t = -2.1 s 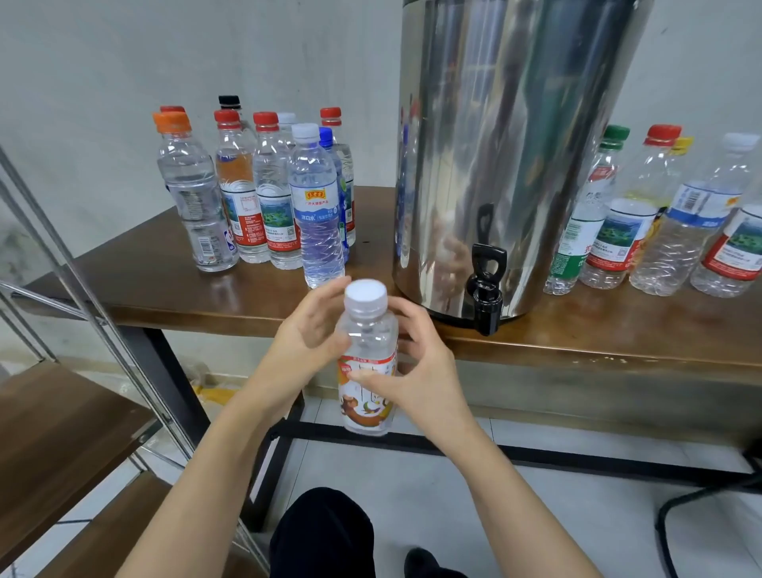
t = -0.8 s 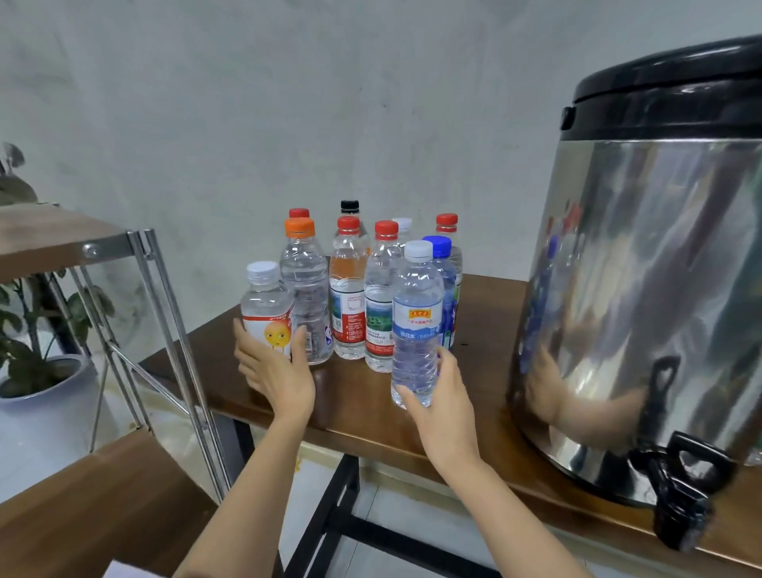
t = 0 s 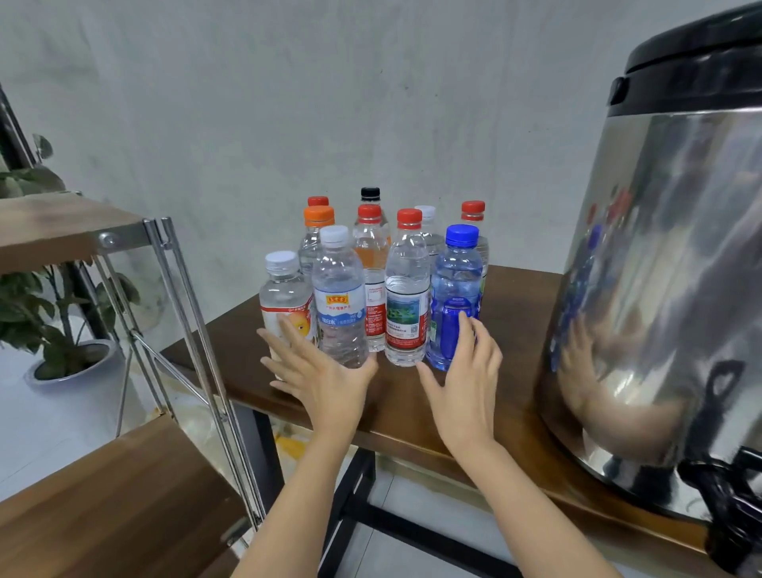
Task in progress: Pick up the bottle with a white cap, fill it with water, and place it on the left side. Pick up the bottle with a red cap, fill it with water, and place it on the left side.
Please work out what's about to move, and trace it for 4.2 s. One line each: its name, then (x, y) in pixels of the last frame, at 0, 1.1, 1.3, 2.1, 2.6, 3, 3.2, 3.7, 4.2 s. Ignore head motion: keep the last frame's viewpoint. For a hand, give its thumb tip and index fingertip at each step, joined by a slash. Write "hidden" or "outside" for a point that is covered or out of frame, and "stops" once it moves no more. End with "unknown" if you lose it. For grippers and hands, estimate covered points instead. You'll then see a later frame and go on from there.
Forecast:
short white-capped bottle with cartoon label: (288, 312) (271, 297) (274, 306) stops
white-capped bottle with blue label: (339, 300) (309, 287) (308, 290) (312, 296) stops
left hand: (379, 350)/(281, 318) (350, 329)/(258, 297) (349, 353)/(272, 316) outside outside outside outside outside outside
right hand: (420, 364)/(464, 318) (419, 357)/(478, 318) (423, 368)/(470, 324) outside outside outside outside outside outside

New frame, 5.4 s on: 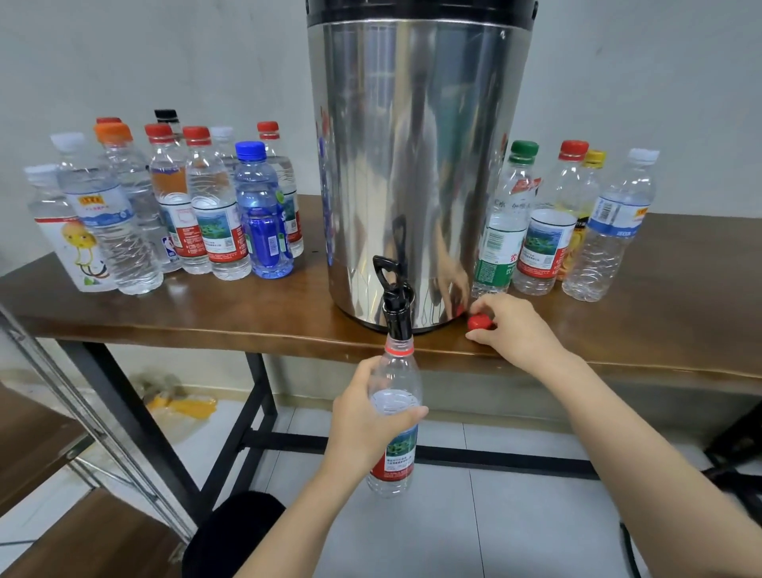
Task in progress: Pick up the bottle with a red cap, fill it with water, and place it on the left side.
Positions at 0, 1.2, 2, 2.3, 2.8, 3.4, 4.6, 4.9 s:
clear bottle with red and green label: (394, 417) (385, 425) (392, 407) (389, 399) (395, 417) stops
black dispenser tap handle: (387, 272) (388, 313) (416, 302) stops
left hand: (425, 411)/(397, 364) (420, 410)/(391, 353) (425, 401)/(392, 341) stops
right hand: (469, 333)/(472, 311) (396, 324)/(405, 323) (427, 310)/(422, 300) (422, 306)/(424, 298) (422, 314)/(426, 303) stops

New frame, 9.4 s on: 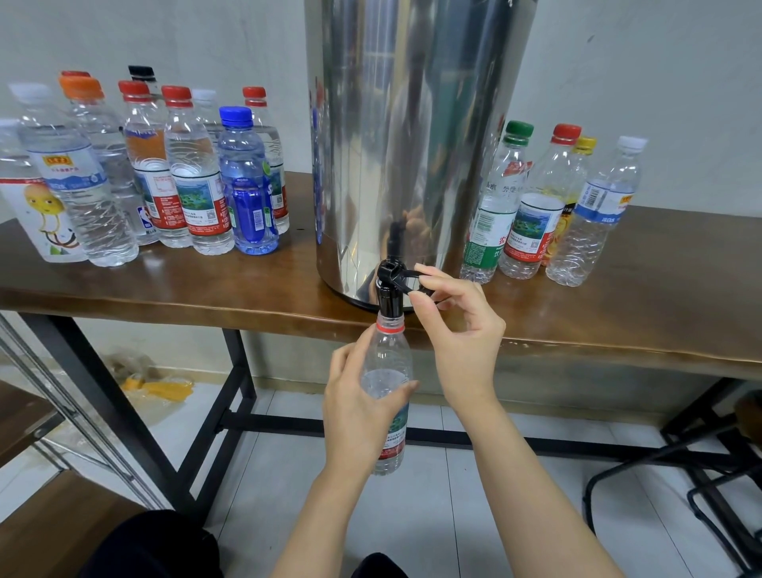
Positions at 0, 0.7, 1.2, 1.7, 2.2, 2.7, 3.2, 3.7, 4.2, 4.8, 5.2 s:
clear bottle with red and green label: (386, 394) (387, 395) (387, 396) (387, 396) (387, 395) (386, 395) (386, 396) (384, 395) (381, 396) (371, 405) (322, 397)
red bottle cap: hidden hidden hidden hidden hidden hidden hidden hidden (468, 298) (468, 298) (483, 251)
black dispenser tap handle: (412, 281) (412, 282) (412, 281) (412, 281) (411, 281) (411, 281) (412, 281) (389, 271) (384, 248) stops
left hand: (418, 383)/(379, 324) (416, 385)/(380, 325) (417, 384)/(378, 325) (417, 387)/(382, 327) (418, 386)/(382, 326) (416, 385)/(381, 326) (416, 385)/(379, 325) (414, 382)/(380, 322) (412, 385)/(381, 321) (402, 393)/(375, 333) (356, 379)/(318, 322)
right hand: (417, 290)/(422, 277) (417, 291)/(422, 278) (416, 292)/(421, 278) (417, 290)/(422, 278) (418, 290)/(423, 277) (417, 291)/(422, 278) (417, 290)/(422, 275) (386, 252)/(389, 255) (431, 215)/(430, 218) (454, 302)/(464, 283) (476, 252)/(483, 227)

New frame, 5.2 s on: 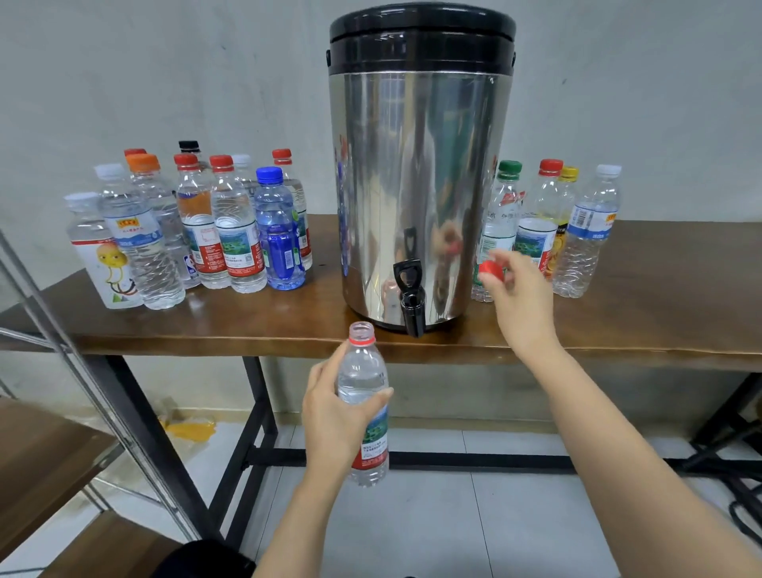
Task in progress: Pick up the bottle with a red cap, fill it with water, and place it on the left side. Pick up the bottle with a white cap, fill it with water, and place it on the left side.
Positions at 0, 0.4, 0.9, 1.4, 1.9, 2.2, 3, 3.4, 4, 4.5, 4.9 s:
clear bottle with red and green label: (364, 405) (321, 387) (289, 395) (242, 335) (198, 258) (198, 253) (204, 245) stops
red bottle cap: (491, 271) (313, 298) (247, 316) (174, 249) (153, 175) (156, 175) (171, 167) stops
left hand: (389, 391)/(354, 342) (342, 373)/(303, 314) (300, 385)/(253, 326) (241, 313)/(185, 262) (202, 226)/(139, 190) (221, 303)/(173, 236) (220, 303)/(201, 244) (244, 307)/(240, 285) (490, 251)/(502, 228) (560, 300)/(561, 276) (553, 292)/(551, 274)
right hand: (484, 272)/(488, 251) (322, 305)/(295, 288) (247, 328)/(249, 311) (240, 262)/(234, 232) (263, 294)/(265, 274) (270, 317)/(265, 300) (266, 325)/(263, 308) (275, 318)/(280, 299) (519, 281)/(516, 262) (586, 281)/(628, 233) (576, 233)/(636, 198)

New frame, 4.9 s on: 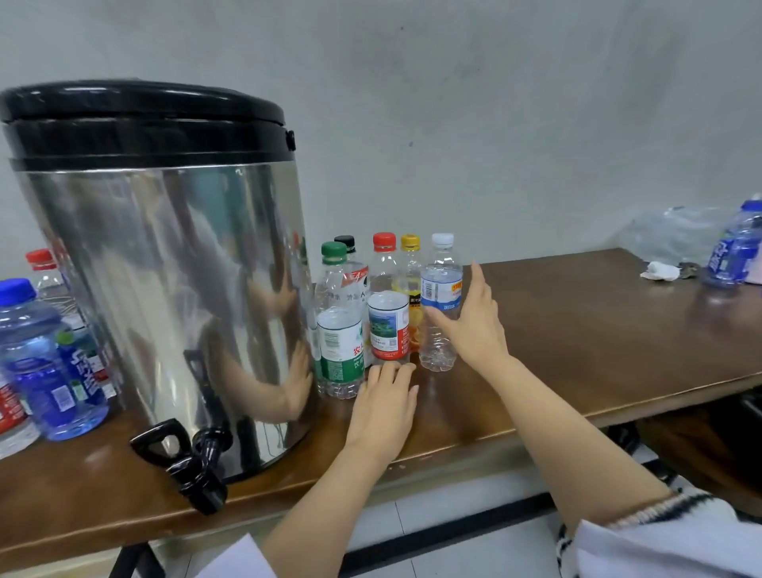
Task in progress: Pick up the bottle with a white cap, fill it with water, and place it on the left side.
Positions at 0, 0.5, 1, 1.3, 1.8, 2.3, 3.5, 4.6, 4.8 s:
white-capped bottle with blue label: (441, 303) (447, 309) (380, 407) (311, 547) outside outside outside outside outside
white bottle cap: (443, 240) (450, 241) (353, 306) (263, 498) (209, 557) (221, 556) (275, 502) (275, 502) hidden
black dispenser tap handle: (161, 443) (161, 443) (161, 443) (161, 443) (161, 443) (161, 443) (160, 445) (210, 475) (208, 463)
left hand: (413, 378)/(411, 353) (417, 384)/(411, 351) (411, 427)/(346, 347) outside/(280, 483) outside/(214, 564) outside/(228, 564) outside/(184, 523) stops
right hand: (426, 307)/(475, 262) (427, 299)/(470, 261) (363, 424)/(369, 342) (231, 503)/(283, 421) outside/(200, 550) (224, 567)/(208, 543) (156, 447)/(156, 388) (182, 499)/(210, 468) (209, 477)/(217, 461)

